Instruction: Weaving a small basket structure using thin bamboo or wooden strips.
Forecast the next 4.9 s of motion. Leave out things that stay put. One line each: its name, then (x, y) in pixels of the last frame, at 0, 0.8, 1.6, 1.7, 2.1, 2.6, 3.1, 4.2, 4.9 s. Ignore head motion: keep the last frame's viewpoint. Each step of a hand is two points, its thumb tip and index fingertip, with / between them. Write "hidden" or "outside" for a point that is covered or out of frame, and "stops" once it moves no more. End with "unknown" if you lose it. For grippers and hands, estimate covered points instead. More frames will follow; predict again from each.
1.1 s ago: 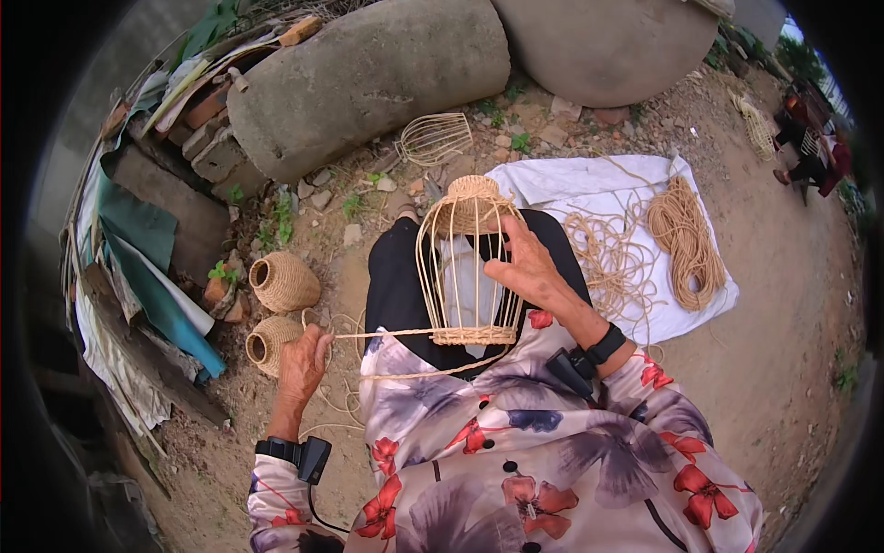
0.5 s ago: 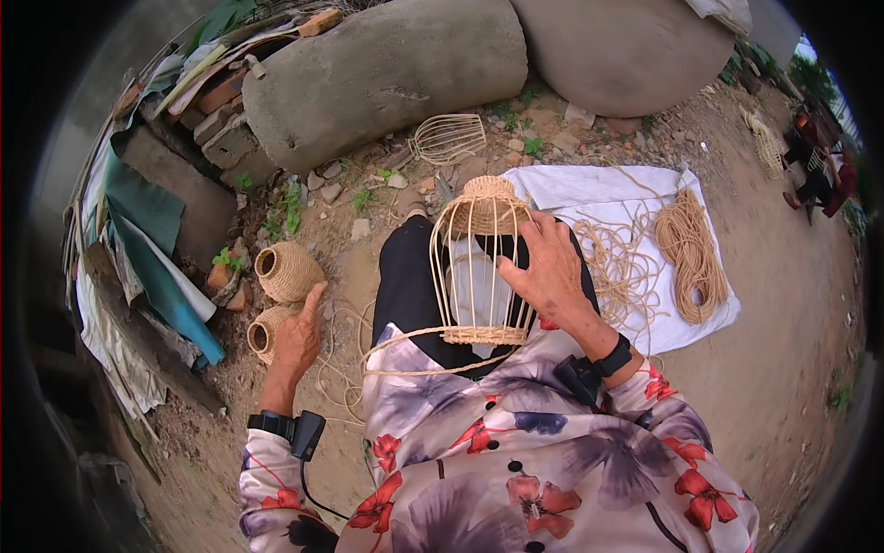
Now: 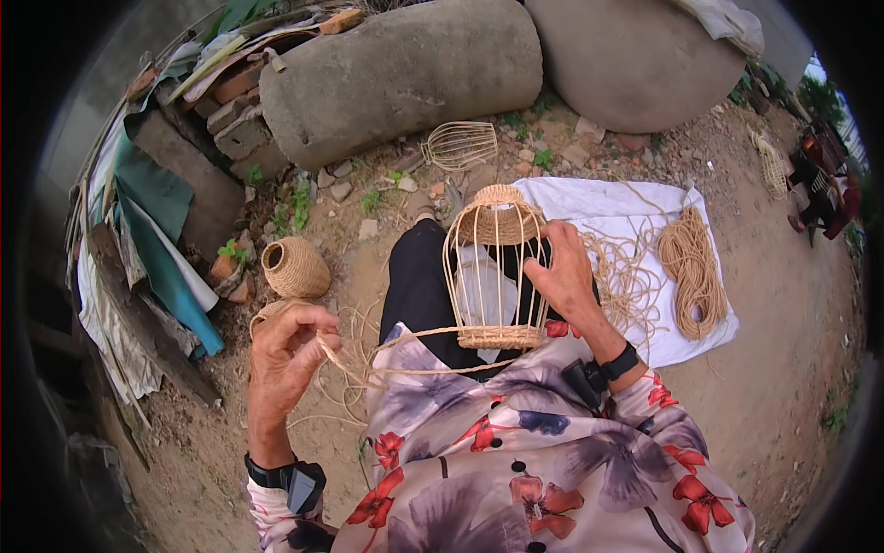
tan weaving cord: (362, 373) (496, 306) (506, 321) (518, 334) (507, 295) (330, 347) (345, 324) (429, 212) (485, 311)
left hand: (338, 339)/(333, 323) (471, 295)/(471, 279) (468, 280)/(481, 267) (483, 283)/(496, 269) (448, 286)/(448, 269) (206, 338)/(206, 343) (228, 318)/(228, 310) (466, 294)/(455, 266) (460, 299)/(462, 292)
right hand: (534, 263)/(543, 235) (547, 270)/(552, 248) (543, 261)/(558, 234) (519, 265)/(538, 227) (520, 261)/(529, 221) (530, 264)/(536, 223) (535, 268)/(539, 224) (538, 267)/(542, 225) (549, 264)/(552, 229)

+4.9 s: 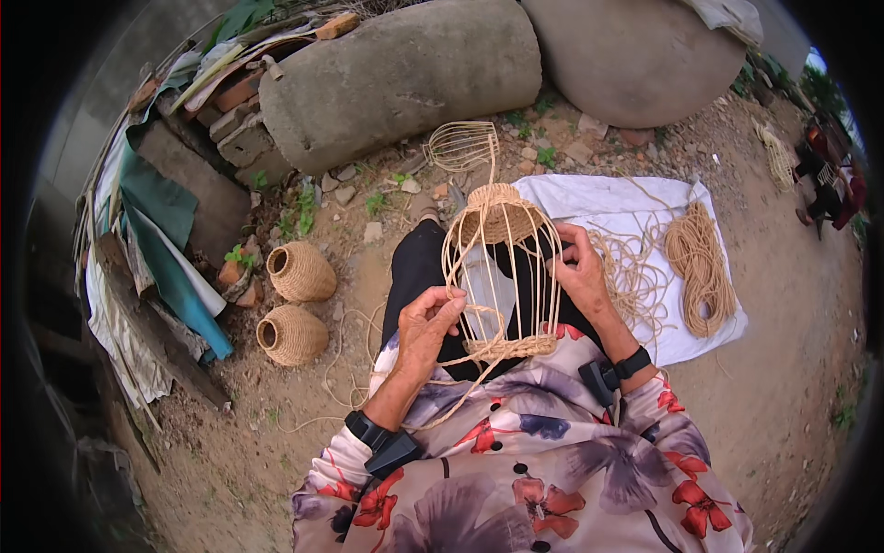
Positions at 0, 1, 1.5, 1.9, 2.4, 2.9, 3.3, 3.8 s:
tan weaving cord: (486, 312) (482, 280) (330, 361) (448, 381) (451, 377) (465, 341) (457, 306) (424, 288)
left hand: (461, 301)/(463, 294) (451, 297)/(452, 271) (205, 359)/(204, 360) (457, 334)/(460, 320) (462, 326)/(455, 306) (453, 361)/(445, 362) (451, 321)/(443, 289) (468, 294)/(474, 291)
right hand: (552, 265)/(554, 229) (520, 271)/(530, 225) (521, 276)/(520, 228) (516, 274)/(518, 228) (516, 275)/(517, 228) (550, 257)/(555, 222) (552, 266)/(557, 232) (547, 266)/(551, 231)

